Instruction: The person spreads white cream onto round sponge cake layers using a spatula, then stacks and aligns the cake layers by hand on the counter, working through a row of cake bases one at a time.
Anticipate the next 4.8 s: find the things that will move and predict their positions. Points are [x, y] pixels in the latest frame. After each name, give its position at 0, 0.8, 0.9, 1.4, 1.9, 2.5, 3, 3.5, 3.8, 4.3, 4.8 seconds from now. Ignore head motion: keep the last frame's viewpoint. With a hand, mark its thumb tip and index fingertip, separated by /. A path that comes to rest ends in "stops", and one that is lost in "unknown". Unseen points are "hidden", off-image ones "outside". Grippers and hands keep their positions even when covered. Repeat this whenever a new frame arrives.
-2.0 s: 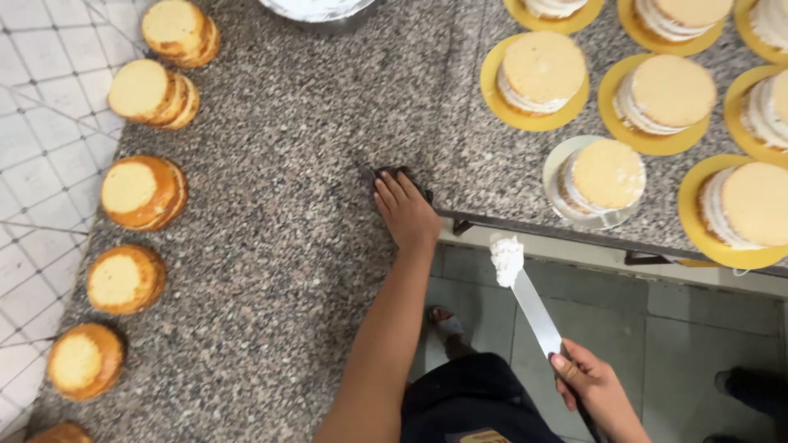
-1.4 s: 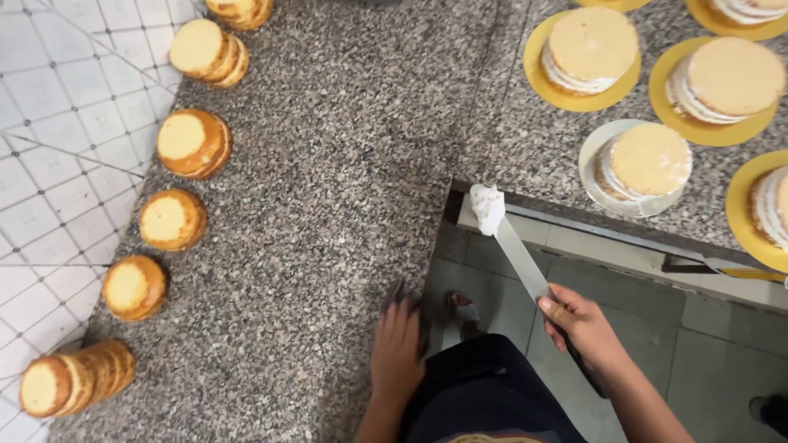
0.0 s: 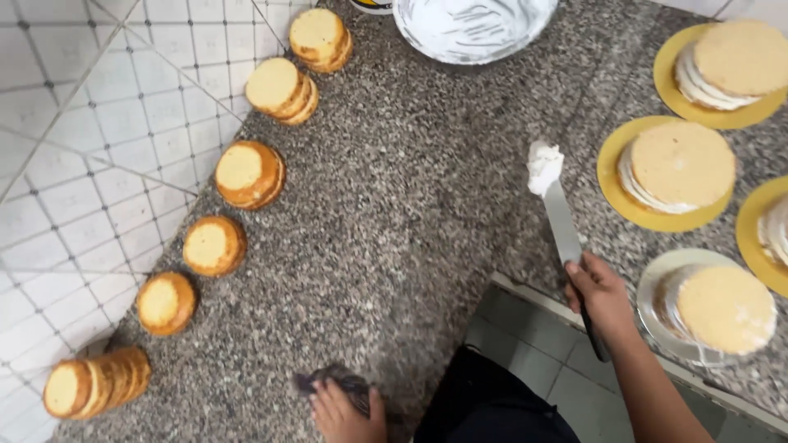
metal icing spatula with black handle: [570, 253] [579, 247] [580, 247] [563, 249] [612, 298] [617, 290] [580, 134] [568, 62] [562, 93] [587, 138] [539, 206]
dark wiping cloth: [336, 384] [481, 122] [511, 162] [426, 239] [489, 121] [491, 225] [450, 234] [447, 230] [448, 231] [446, 235] [454, 234]
left hand: [382, 389]/[337, 371] [506, 147]/[489, 112] [527, 198]/[522, 162] [452, 254]/[422, 228] [521, 137]/[493, 110] [508, 250]/[496, 228] [465, 254]/[452, 237] [463, 250]/[451, 235] [465, 250]/[452, 235] [463, 253]/[450, 238] [493, 275]/[464, 237]
right hand: [569, 266]/[565, 271] [584, 264]/[578, 265] [583, 266]/[576, 259] [569, 269]/[565, 255] [618, 315]/[608, 304] [622, 303]/[607, 301] [583, 152]/[577, 139] [576, 105]/[581, 75] [580, 141]/[579, 105] [595, 159]/[585, 146] [544, 206]/[536, 211]

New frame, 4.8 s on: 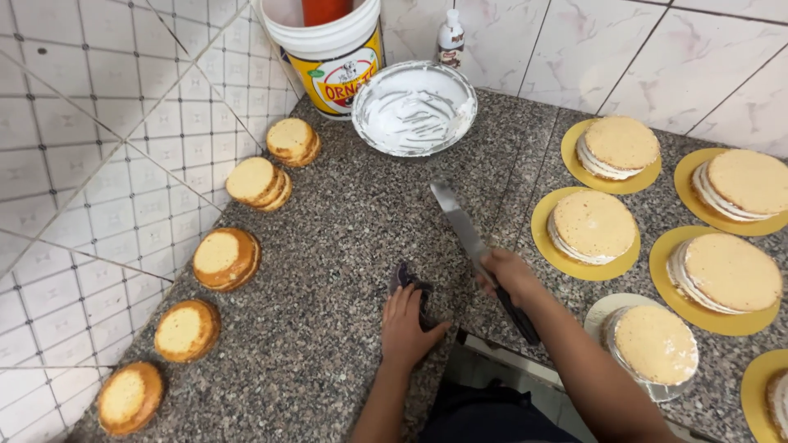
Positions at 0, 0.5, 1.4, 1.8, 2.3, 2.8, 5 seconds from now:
metal icing spatula with black handle: [480, 258] [464, 325] [515, 293] [534, 262] [544, 270] [524, 279] [472, 362]
dark wiping cloth: [409, 287] [425, 280] [339, 307] [358, 211] [446, 220] outside hidden
left hand: [446, 322]/[417, 289] [405, 266]/[412, 260] [386, 331]/[352, 312] [385, 222]/[352, 215] [471, 256]/[451, 235] outside outside
right hand: [484, 258]/[478, 263] [473, 348]/[456, 313] [532, 348]/[527, 314] [537, 331]/[538, 308] [540, 331]/[533, 326] [532, 337]/[522, 314] [514, 340]/[536, 336]

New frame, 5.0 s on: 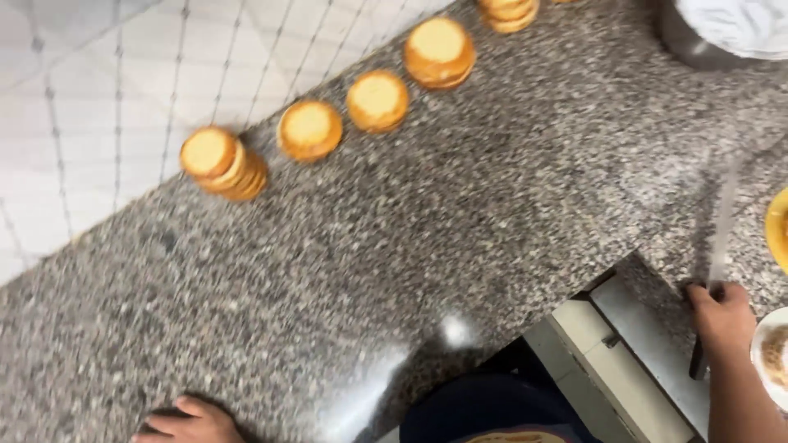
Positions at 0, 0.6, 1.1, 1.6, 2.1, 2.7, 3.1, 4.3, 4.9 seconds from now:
metal icing spatula with black handle: [717, 271] [697, 175] [686, 151] stops
wide browned sponge cake stack: [440, 52] [440, 52] [440, 52] [420, 66] [441, 92] [534, 196] [553, 180] [621, 139] [608, 150]
left hand: [185, 389]/[156, 406] [330, 275]/[290, 285] [389, 264]/[350, 271] [399, 269]/[362, 276] [396, 267]/[358, 274] [503, 208]/[483, 195] [527, 172]/[519, 163] [560, 153]/[544, 140] [477, 179]/[454, 169]
right hand: [688, 287]/[707, 296] [685, 186]/[708, 190] [522, 108]/[527, 89] [391, 42]/[393, 42] [410, 81]/[413, 76] [524, 168]/[522, 157] [569, 168]/[561, 152] [645, 125]/[648, 111] [558, 66]/[556, 60]

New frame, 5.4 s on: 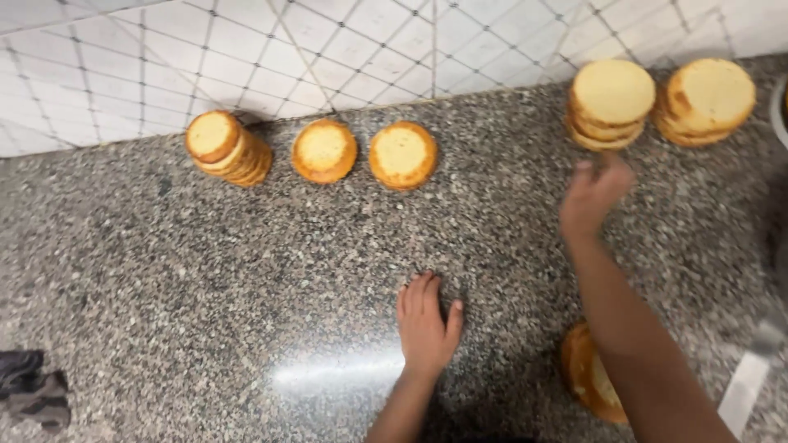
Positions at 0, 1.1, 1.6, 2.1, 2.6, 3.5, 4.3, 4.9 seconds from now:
wide browned sponge cake stack: [593, 373] [593, 373] [593, 373] [593, 373] [593, 373] [628, 361] [621, 358] [621, 358]
medium browned sponge cake stack: [403, 155] [486, 327] [510, 362] [507, 367] [511, 370] [516, 372] [512, 369] [506, 368]
left hand: [456, 300]/[434, 276] [423, 296]/[410, 273] [483, 335]/[492, 311] [491, 357]/[501, 335] [482, 362]/[492, 334] [493, 363]/[500, 338] [506, 361]/[511, 336] [521, 328]/[534, 320]
right hand: [573, 164]/[587, 162] [456, 317]/[468, 297] [539, 374]/[547, 342] [536, 376]/[544, 347] [546, 410]/[558, 372] [577, 387]/[616, 359] [541, 376]/[548, 350] [546, 382]/[549, 353]

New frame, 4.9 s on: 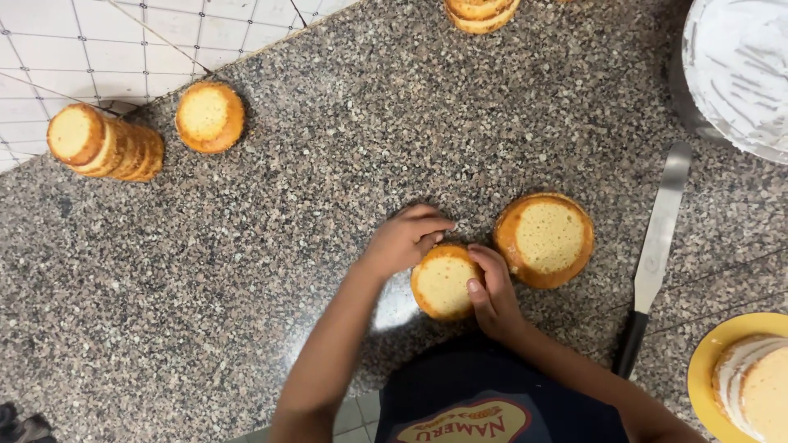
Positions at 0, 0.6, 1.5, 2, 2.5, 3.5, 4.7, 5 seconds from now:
left hand: [441, 238]/[452, 227] [433, 214]/[434, 210] [418, 231]/[422, 230] [350, 243]/[354, 237] [345, 239]/[354, 231] [348, 256]/[354, 248] [343, 255]/[350, 245] [358, 280]/[359, 263]
right hand: [474, 281]/[472, 254] [473, 281]/[473, 255] [467, 285]/[471, 258] [549, 289]/[551, 281] [617, 287]/[618, 278] [529, 293]/[563, 299] [543, 298]/[551, 295] [533, 310]/[535, 307]

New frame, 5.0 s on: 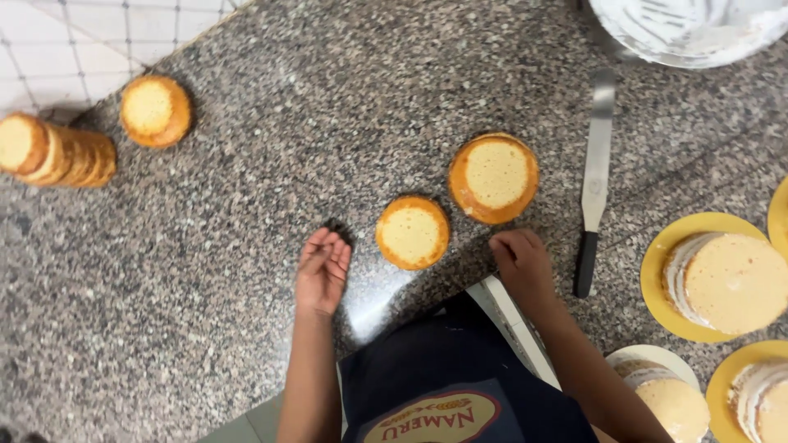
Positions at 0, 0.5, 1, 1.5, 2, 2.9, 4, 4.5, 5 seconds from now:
small browned sponge cake stack: [155, 111] [155, 111] [155, 111] [155, 111] [155, 111] [164, 91] [256, 284] [344, 276] [375, 277]
left hand: [326, 247]/[324, 232] [332, 300]/[347, 297] [259, 420]/[265, 410] outside outside [81, 115]/[61, 91] [200, 297]/[206, 271] [302, 299]/[304, 255] [327, 275]/[332, 241]
right hand: [492, 241]/[495, 238] [350, 323]/[329, 323] [319, 321]/[316, 317] [298, 300]/[297, 292] [159, 284]/[162, 271] [120, 50]/[130, 38] [249, 266]/[244, 249] [391, 310]/[398, 282] [392, 306]/[407, 280]

